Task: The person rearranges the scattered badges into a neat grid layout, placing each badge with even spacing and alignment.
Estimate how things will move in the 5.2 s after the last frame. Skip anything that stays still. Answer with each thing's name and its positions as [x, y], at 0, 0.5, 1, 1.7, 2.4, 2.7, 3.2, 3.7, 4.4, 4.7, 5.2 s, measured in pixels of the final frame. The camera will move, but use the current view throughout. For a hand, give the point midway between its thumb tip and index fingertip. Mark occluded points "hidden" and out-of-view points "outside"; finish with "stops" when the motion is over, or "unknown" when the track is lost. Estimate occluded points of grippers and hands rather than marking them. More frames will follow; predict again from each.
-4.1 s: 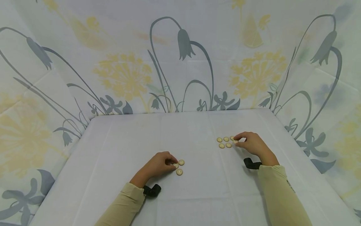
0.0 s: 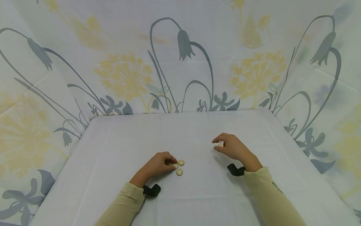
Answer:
round cream badge: [179, 172] [179, 172] [179, 172] [179, 172] [179, 172] [179, 172] [179, 172] [180, 174] [183, 178] [185, 177] [189, 169]
right hand: [215, 145] [207, 150] [201, 154] [193, 161] [187, 167] [185, 170] [183, 175] [184, 177] [185, 178] [186, 176] [189, 170]

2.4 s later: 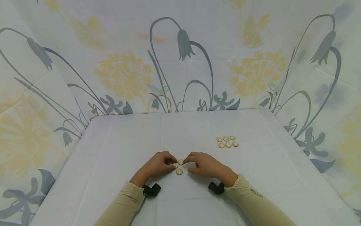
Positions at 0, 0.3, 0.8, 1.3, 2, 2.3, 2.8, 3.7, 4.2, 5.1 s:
round cream badge: [179, 171] [179, 171] [179, 171] [180, 174] [183, 178] [185, 176] [189, 169] [198, 159] [205, 155] [216, 151]
right hand: [187, 167] [185, 169] [183, 175] [184, 177] [185, 178] [186, 176] [189, 169] [199, 160] [204, 156] [215, 152]

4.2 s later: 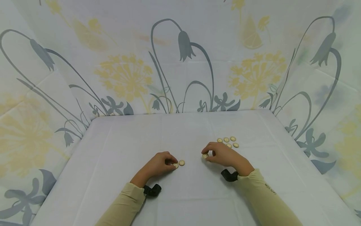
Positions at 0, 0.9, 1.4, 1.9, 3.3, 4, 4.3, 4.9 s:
round cream badge: [205, 156] [216, 152] [222, 150] [228, 148] [237, 149] stops
right hand: [205, 157] [216, 152] [222, 150] [227, 148] [238, 149] stops

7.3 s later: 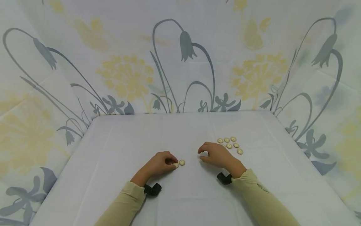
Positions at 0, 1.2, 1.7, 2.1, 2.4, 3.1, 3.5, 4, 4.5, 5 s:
round cream badge: [182, 163] [181, 163] [181, 164] [182, 165] [183, 164] [188, 163] [192, 161] [199, 159] [205, 157] [212, 155]
right hand: [200, 156] [185, 166] [183, 165] [184, 165] [185, 165] [189, 163] [193, 161] [200, 159] [206, 156] [213, 155]

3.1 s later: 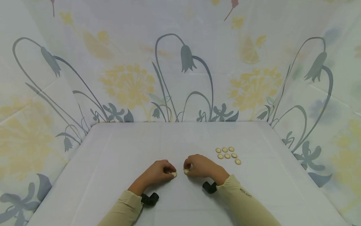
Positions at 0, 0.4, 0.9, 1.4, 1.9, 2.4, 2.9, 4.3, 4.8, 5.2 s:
round cream badge: [186, 171] [191, 169] [198, 167] [204, 165] [211, 164] [217, 165] [221, 164] [229, 161] stops
right hand: [188, 171] [192, 169] [199, 167] [205, 164] [212, 164] [218, 165] [221, 163] [229, 161] stops

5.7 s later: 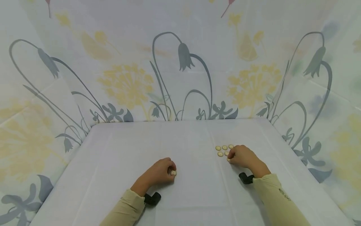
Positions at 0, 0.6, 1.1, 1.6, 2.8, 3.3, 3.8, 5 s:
round cream badge: [173, 173] [179, 170] [188, 166] [193, 163] [207, 160] [213, 160] [221, 158] [225, 159]
left hand: [176, 173] [182, 170] [190, 167] [196, 164] [210, 160] [216, 160] [223, 159] [224, 160]

